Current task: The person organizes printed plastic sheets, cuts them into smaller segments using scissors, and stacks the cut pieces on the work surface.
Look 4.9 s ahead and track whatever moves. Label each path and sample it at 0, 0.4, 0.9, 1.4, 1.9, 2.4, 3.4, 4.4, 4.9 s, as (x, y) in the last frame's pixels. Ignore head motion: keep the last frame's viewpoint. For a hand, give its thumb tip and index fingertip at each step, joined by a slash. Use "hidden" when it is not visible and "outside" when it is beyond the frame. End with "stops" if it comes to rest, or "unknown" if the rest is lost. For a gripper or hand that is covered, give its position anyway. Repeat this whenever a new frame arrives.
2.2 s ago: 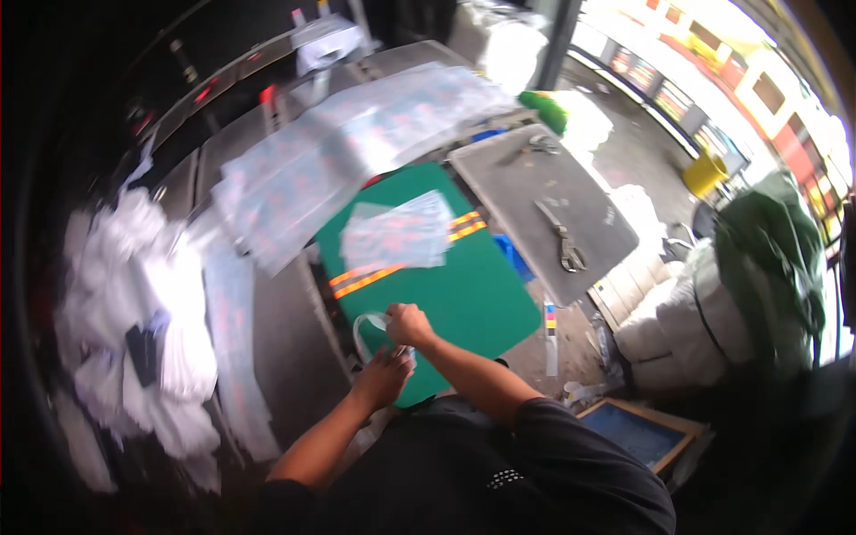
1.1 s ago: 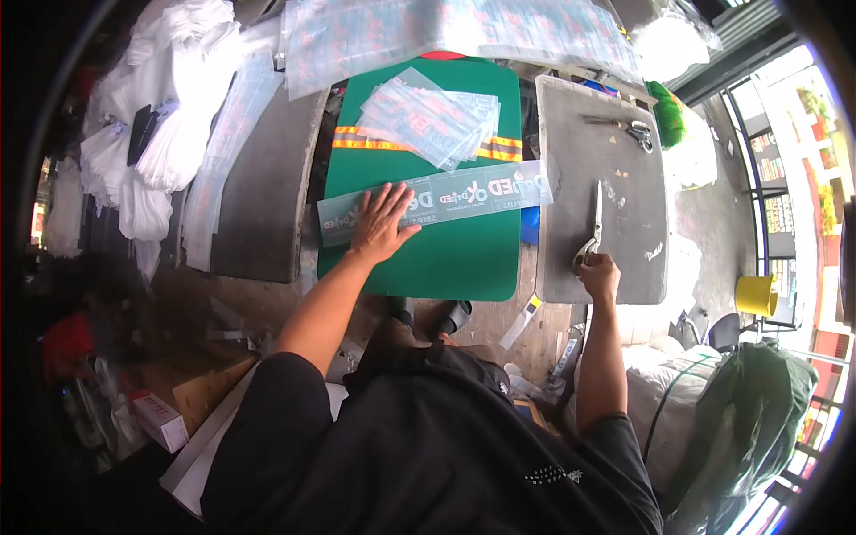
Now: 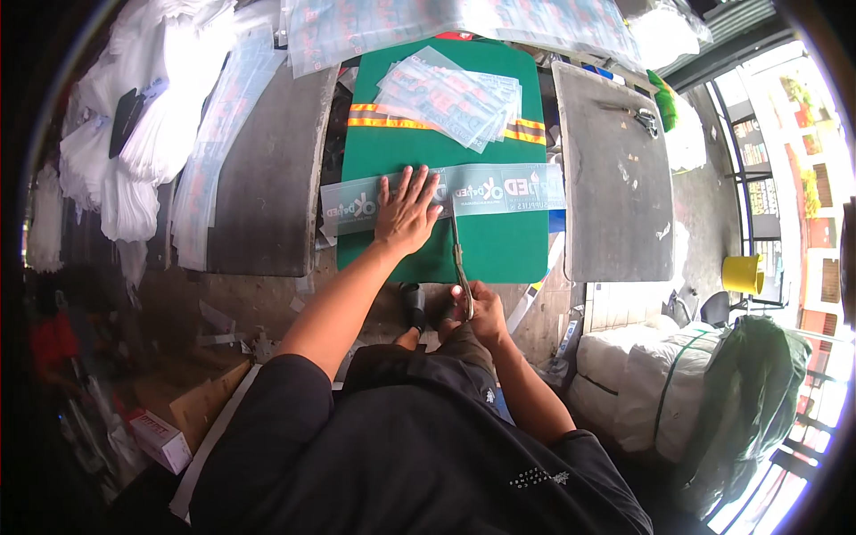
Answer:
large metal scissors: (459, 265) (455, 240) (473, 215) (617, 212) stops
printed translucent plastic strip: (444, 194) (442, 192) (401, 201) (487, 181) (494, 191) (463, 110) (445, 92) hidden hidden
printed translucent plastic strip: hidden hidden hidden hidden hidden hidden hidden (504, 78) (451, 187)
left hand: (438, 205)/(435, 172) (438, 206)/(433, 172) (436, 219)/(426, 177) (537, 194)/(523, 152) (478, 206)/(455, 156) (428, 127)/(412, 76) (261, 112)/(259, 99) (457, 72)/(485, 52) (408, 209)/(412, 183)
right hand: (453, 283)/(457, 291) (449, 249)/(453, 263) (466, 236)/(469, 243) (601, 239)/(608, 236) (528, 195)/(546, 158) (512, 132)/(512, 123) (409, 125)/(433, 110) (545, 106)/(549, 71) (486, 215)/(479, 183)

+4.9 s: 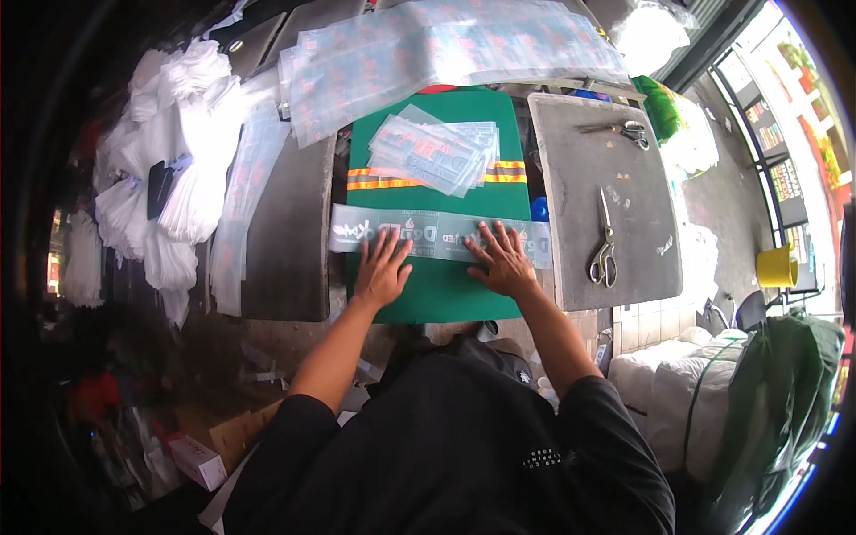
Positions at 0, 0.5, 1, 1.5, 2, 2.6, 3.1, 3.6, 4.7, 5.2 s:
large metal scissors: (606, 243) (607, 232) (562, 265) (440, 309) (436, 289) (432, 276) (451, 261) (597, 227) stops
printed translucent plastic strip: (440, 235) (437, 229) (438, 229) (437, 230) (435, 230) (412, 231) (394, 232) (475, 224) (469, 228) (457, 156)
left hand: (405, 259)/(407, 236) (423, 243)/(417, 206) (426, 250)/(423, 213) (422, 241)/(423, 214) (423, 243)/(420, 213) unknown
right hand: (474, 258)/(464, 229) (596, 262)/(601, 246) (563, 272)/(557, 268) (438, 329)/(442, 339) (426, 300)/(440, 313) (421, 282)/(435, 296) (445, 280)/(458, 288) (594, 255)/(599, 250) (514, 203)/(515, 196) (484, 165)/(504, 151)

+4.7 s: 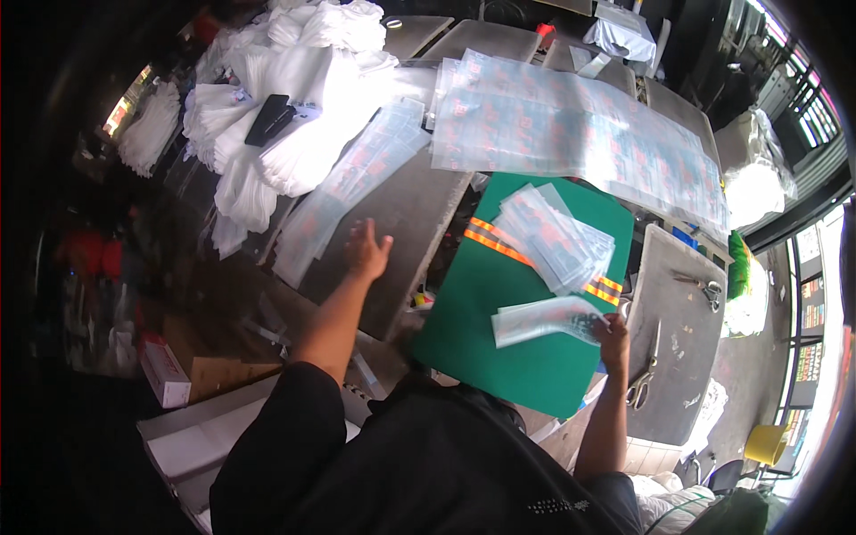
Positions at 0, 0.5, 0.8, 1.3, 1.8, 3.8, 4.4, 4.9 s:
large metal scissors: (649, 370) (649, 370) (649, 370) (649, 370) (649, 370) (516, 372) (526, 357) (664, 375)
printed translucent plastic strip: (548, 320) (565, 248) (550, 240) stops
printed translucent plastic strip: (345, 194) (353, 185) (349, 174) (504, 329) (540, 324) (526, 322) (491, 313) (572, 340)
left hand: (391, 237)/(372, 215) (352, 200)/(344, 186) (367, 191)/(366, 190) (466, 301)/(472, 298) (479, 322)/(494, 301) (518, 335)/(523, 329) (509, 329)/(511, 325) (594, 367)/(596, 354)
right hand: (598, 318)/(601, 312) (587, 270)/(608, 267) (520, 273)/(545, 253) (545, 336)/(549, 322) (578, 360)/(578, 341) (499, 385)/(495, 396) (508, 359)/(508, 372) (643, 394)/(647, 391)

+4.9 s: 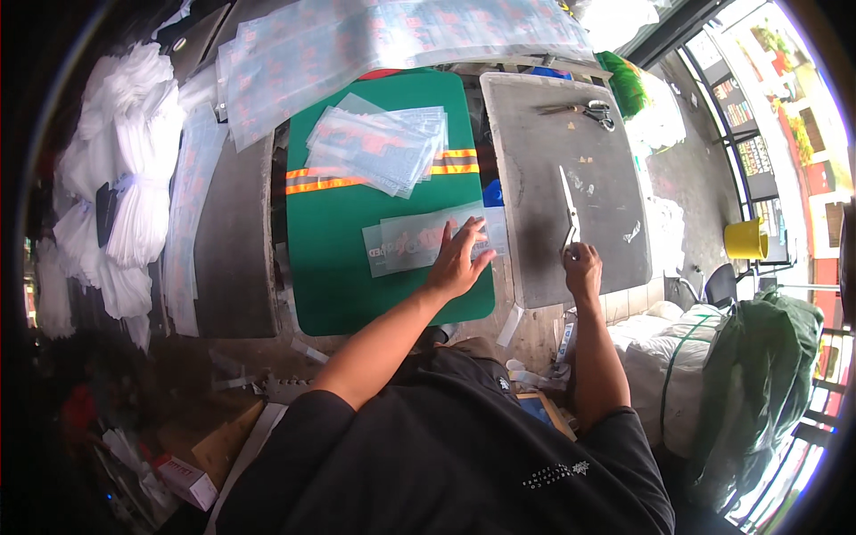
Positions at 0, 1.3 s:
large metal scissors: (572, 222) (556, 230)
printed translucent plastic strip: (433, 235) (351, 165)
left hand: (485, 249)/(479, 234) (326, 219)/(290, 180)
right hand: (568, 249)/(572, 244) (393, 178)/(394, 154)

